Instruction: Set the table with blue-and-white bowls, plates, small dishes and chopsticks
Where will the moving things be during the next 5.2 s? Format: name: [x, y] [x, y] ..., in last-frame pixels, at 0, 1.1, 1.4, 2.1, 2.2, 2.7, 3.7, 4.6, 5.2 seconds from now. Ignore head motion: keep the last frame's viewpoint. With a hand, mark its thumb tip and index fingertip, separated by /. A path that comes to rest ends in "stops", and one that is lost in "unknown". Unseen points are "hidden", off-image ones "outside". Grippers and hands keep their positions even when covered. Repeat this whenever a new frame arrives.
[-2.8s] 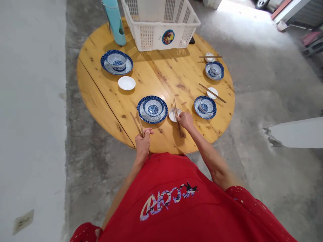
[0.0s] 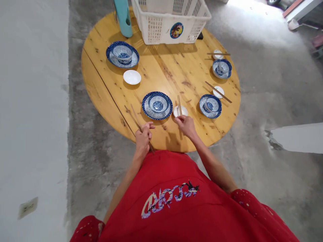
pair of wooden chopsticks: [141, 130] [149, 132] [146, 127] [120, 128] [107, 126] [80, 118] [126, 79] [126, 75] [129, 76]
left hand: [150, 123]/[154, 123] [145, 127]/[145, 124] [155, 132]/[151, 129] [123, 131]/[130, 132] [110, 131]/[118, 132] [68, 126]/[82, 126] [80, 73]/[87, 79] [79, 52]/[86, 59] [81, 56]/[87, 63]
right hand: [176, 119]/[175, 121] [150, 144]/[154, 150] [157, 142]/[156, 142] [131, 146]/[137, 150] [119, 146]/[126, 150] [73, 134]/[83, 142] [118, 85]/[116, 91] [119, 81]/[113, 83] [122, 81]/[116, 83]

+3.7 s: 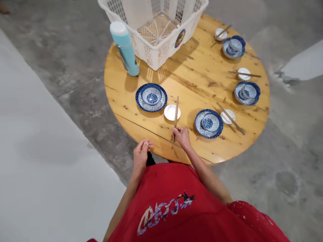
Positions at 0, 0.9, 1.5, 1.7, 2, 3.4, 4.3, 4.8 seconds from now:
pair of wooden chopsticks: [176, 118] [171, 115] [173, 113] [173, 113] hidden [172, 113] stops
left hand: [148, 141]/[151, 141] [128, 122]/[132, 124] [130, 124]/[134, 125] [130, 124]/[134, 125] [130, 123]/[134, 125] [164, 135]/[163, 134] [164, 134]/[163, 133] [146, 129]/[148, 132]
right hand: [173, 128]/[174, 134] [166, 122]/[163, 128] [168, 121]/[165, 126] [168, 120]/[165, 126] unknown

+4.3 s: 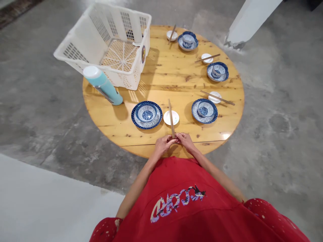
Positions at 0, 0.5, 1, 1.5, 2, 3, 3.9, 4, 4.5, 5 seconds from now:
left hand: [174, 140]/[173, 140] [158, 144]/[160, 146] [155, 146]/[157, 148] [162, 149]/[164, 150] [161, 154]/[164, 155] [179, 154]/[180, 156] [176, 152]/[177, 154] stops
right hand: [175, 134]/[175, 138] [177, 134]/[176, 136] [188, 135]/[186, 137] [181, 153]/[178, 151] [181, 153]/[177, 153] [201, 148]/[196, 148] [197, 150]/[193, 150] stops

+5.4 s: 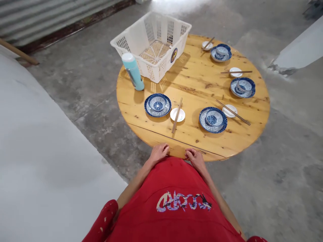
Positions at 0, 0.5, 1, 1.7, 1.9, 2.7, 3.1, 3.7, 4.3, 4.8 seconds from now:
pair of wooden chopsticks: [177, 116] [177, 116] [177, 116] [177, 116] [177, 116] [177, 116] [178, 113] [177, 115] [201, 120] [238, 119]
left hand: [168, 148]/[169, 149] [168, 147]/[169, 149] [169, 147]/[170, 150] [184, 158]/[185, 161] [182, 156]/[183, 159] [174, 123]/[172, 125] [181, 121]/[178, 124] [181, 121]/[180, 124] [211, 135]/[207, 140] [252, 127]/[251, 132]
right hand: [187, 152]/[184, 152] [186, 152]/[184, 152] [187, 152]/[184, 152] [205, 163]/[201, 163] [207, 166]/[202, 167] [210, 164]/[205, 163] [211, 163]/[207, 163] [209, 166]/[204, 165] [213, 168]/[208, 167] [275, 182]/[264, 179]

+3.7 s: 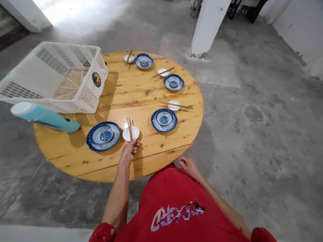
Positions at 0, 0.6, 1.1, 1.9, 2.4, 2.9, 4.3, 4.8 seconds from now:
pair of wooden chopsticks: [176, 105] [176, 105] [176, 105] [176, 105] [176, 105] [179, 98] hidden hidden
pair of wooden chopsticks: [131, 134] [151, 130] [179, 111] [175, 107] [173, 104] [180, 98] hidden hidden
left hand: [137, 138]/[138, 142] [164, 138]/[165, 143] [191, 112]/[193, 116] [187, 101]/[186, 107] [183, 100]/[183, 103] [192, 94]/[189, 98] [216, 66]/[215, 68] [201, 60]/[202, 65]
right hand: [181, 162]/[178, 164] [186, 161]/[183, 162] [227, 140]/[222, 143] [218, 115]/[215, 119] [201, 98]/[197, 98] [190, 99]/[190, 100] [215, 52]/[212, 58] [195, 53]/[195, 61]

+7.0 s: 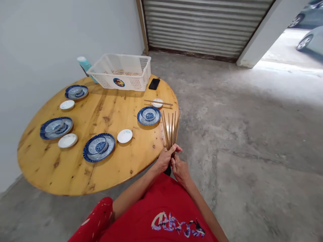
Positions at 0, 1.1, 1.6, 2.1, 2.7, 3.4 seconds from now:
left hand: [177, 145]/[180, 151] [176, 108]/[177, 112] unknown
right hand: [173, 159]/[171, 159] [175, 131]/[173, 129] [169, 121]/[167, 120] [171, 109]/[168, 109] [170, 105]/[171, 108] [170, 112]/[169, 111]

